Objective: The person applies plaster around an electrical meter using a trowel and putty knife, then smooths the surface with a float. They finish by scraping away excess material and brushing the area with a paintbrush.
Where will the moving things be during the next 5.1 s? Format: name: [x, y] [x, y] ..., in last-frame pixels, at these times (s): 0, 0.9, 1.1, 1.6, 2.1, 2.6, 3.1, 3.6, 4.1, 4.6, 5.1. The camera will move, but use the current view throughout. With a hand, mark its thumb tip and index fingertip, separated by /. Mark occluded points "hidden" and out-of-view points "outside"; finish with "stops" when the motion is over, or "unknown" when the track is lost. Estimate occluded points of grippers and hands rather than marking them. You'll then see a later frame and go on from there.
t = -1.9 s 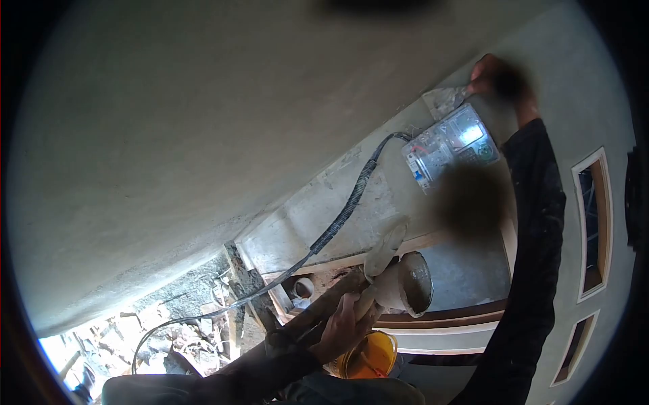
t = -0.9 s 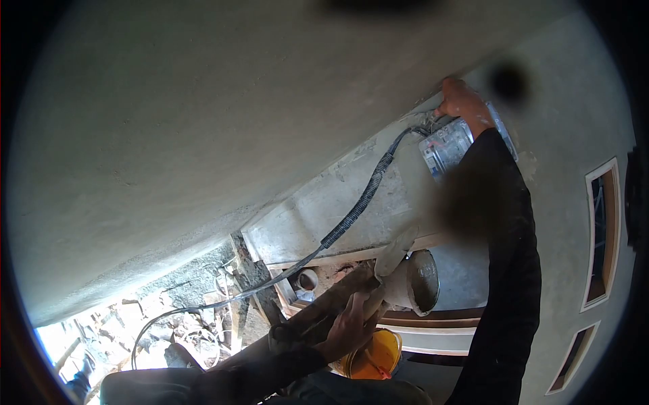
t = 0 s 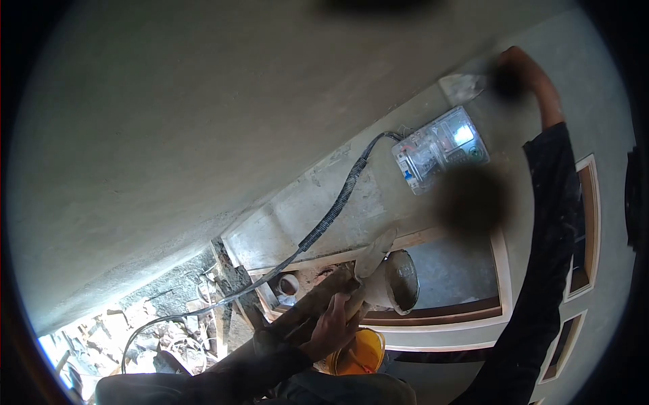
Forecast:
metal putty knife: [475, 84] [409, 120] [408, 121] [470, 87] [435, 103] [426, 106] [468, 89] [512, 274] [414, 276] [435, 262] [425, 145]
left hand: [360, 311]/[349, 297] [360, 315]/[349, 298] [359, 314]/[347, 298] [360, 313]/[349, 298] [358, 315]/[347, 299] [357, 314]/[346, 297] [357, 312]/[349, 297] [359, 307]/[349, 289] [356, 300]/[352, 280] [343, 295]/[345, 284] [350, 304]/[343, 288]
right hand: [494, 75]/[502, 61] [416, 115]/[424, 97] [411, 115]/[420, 93] [484, 76]/[493, 55] [449, 95]/[462, 80] [437, 100]/[445, 78] [481, 77]/[489, 58] [508, 267]/[522, 256] [418, 303]/[429, 294] [439, 294]/[450, 286] [432, 173]/[445, 161]

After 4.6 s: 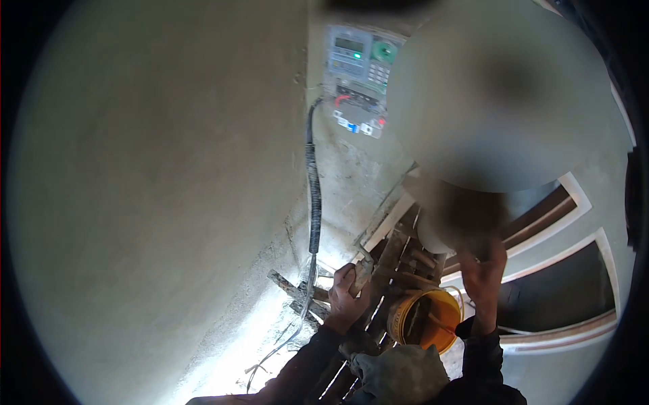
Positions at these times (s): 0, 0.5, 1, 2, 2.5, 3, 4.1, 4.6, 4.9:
wooden-handled pointed trowel: [371, 235] [379, 238] [380, 239] [382, 245] [384, 248] [385, 245] [392, 247] [394, 249] [387, 247]
metal putty knife: [431, 202] [306, 106] [301, 84] [300, 74] [300, 64] hidden [497, 225] [485, 245] [479, 219]
left hand: [367, 276]/[352, 269] [381, 280]/[362, 270] [382, 283]/[364, 270] [385, 285]/[367, 273] [385, 286]/[368, 274] [387, 287]/[370, 275] [386, 292]/[373, 277] [388, 291]/[378, 274] [381, 287]/[370, 272]
right hand: [455, 239]/[466, 221] [338, 122]/[336, 100] [325, 70]/[313, 58] [308, 58]/[303, 54] [304, 43]/[303, 35] [321, 8]/outside [502, 229]/[505, 215] [502, 256]/[502, 248] [481, 221]/[482, 211]

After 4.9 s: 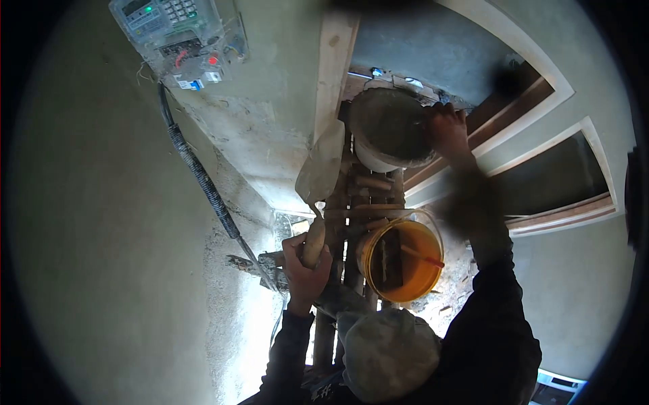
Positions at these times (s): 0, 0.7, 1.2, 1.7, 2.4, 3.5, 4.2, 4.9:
wooden-handled pointed trowel: [317, 192] [342, 194] [374, 141] [358, 139] [378, 128] [383, 151] stops
metal putty knife: [424, 122] hidden hidden hidden [462, 134] [475, 174] [445, 167] [409, 160]
left hand: [325, 246]/[305, 234] [346, 226]/[322, 210] [383, 171]/[365, 162] [367, 180]/[348, 169] [387, 150]/[371, 142] [410, 248]/[416, 246] [404, 279]/[400, 277] [402, 281]/[402, 270]
right hand: [428, 123]/[425, 111] [437, 138]/[433, 128] [462, 157]/[468, 147] [452, 148]/[451, 146] [472, 162]/[472, 156] [440, 210]/[445, 203] [391, 253]/[394, 250] [438, 193]/[447, 183]

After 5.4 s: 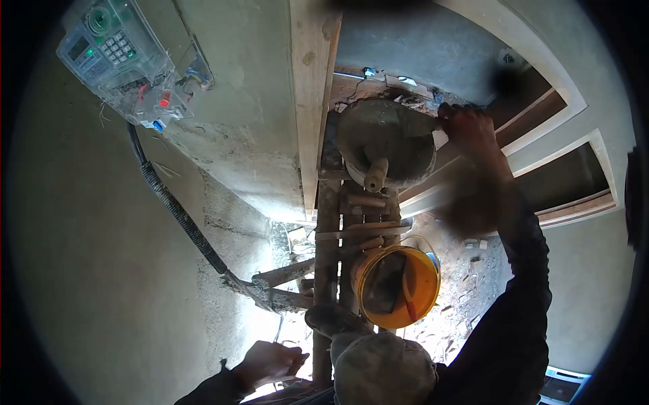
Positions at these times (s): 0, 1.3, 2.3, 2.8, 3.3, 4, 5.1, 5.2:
metal putty knife: [430, 124] [420, 155] [236, 180] [175, 155] [139, 136] [128, 119] stops
left hand: [306, 357]/[290, 357] [265, 380]/[257, 355] outside/[246, 379] [256, 403]/[240, 377] stops
right hand: [442, 122]/[448, 111] [432, 147]/[428, 142] [237, 187]/[242, 172] [184, 168]/[189, 152] [156, 158]/[156, 142] [144, 144]/[143, 128] [145, 142]/[142, 124] [148, 140]/[145, 125]

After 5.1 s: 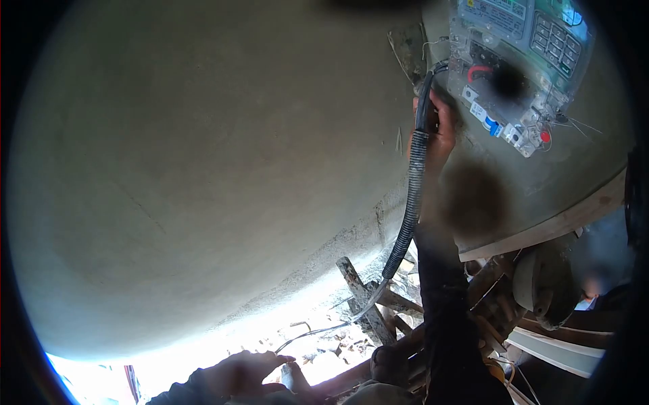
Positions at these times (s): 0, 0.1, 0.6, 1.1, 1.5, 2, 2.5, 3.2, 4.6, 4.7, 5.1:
metal putty knife: [413, 67] [413, 68] [413, 99] [420, 141] [414, 107] [418, 156] [429, 176] [426, 144] [451, 372] [455, 375] [476, 395]
left hand: [286, 385]/[292, 357] [285, 386]/[291, 359] [281, 387]/[286, 359] [293, 389]/[296, 360] [297, 385]/[298, 355] [296, 387]/[299, 358] [305, 384]/[307, 354] [305, 383]/[313, 350] [312, 374]/[335, 345] [310, 374]/[332, 344] [306, 370]/[328, 341]
right hand: [418, 107]/[428, 89] [420, 107]/[428, 92] [416, 130]/[422, 119] [411, 158]/[417, 150] [421, 130]/[435, 119] [421, 176]/[431, 168] [433, 196]/[443, 187] [429, 164]/[439, 156] [439, 368]/[444, 359] [449, 378]/[454, 368] outside

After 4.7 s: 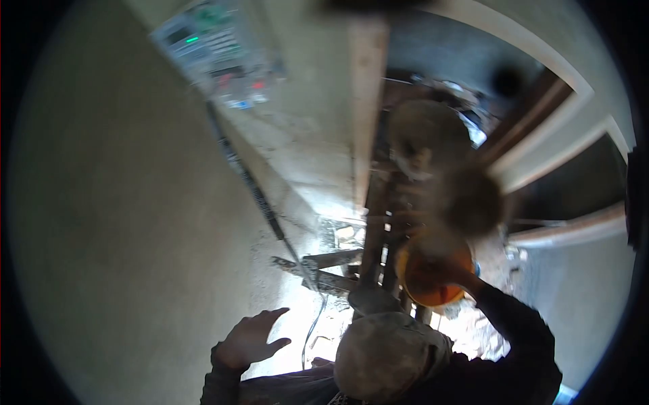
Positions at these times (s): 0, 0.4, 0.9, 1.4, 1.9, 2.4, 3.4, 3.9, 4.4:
metal putty knife: [431, 266] [443, 261] [342, 198] [243, 139] [220, 127] [223, 127] [218, 123] [257, 153] [217, 119]
left hand: [291, 339]/[285, 308] [287, 339]/[282, 309] [283, 347]/[276, 316] [272, 360]/[256, 335] [281, 359]/[266, 340] [281, 355]/[267, 337] stops
right hand: [422, 270]/[419, 261] [474, 278]/[467, 268] [445, 243]/[446, 236] [261, 153]/[256, 134] [238, 138]/[232, 121] [242, 139]/[234, 122] [246, 136]/[234, 119] [276, 165]/[264, 149] [244, 137]/[231, 117]

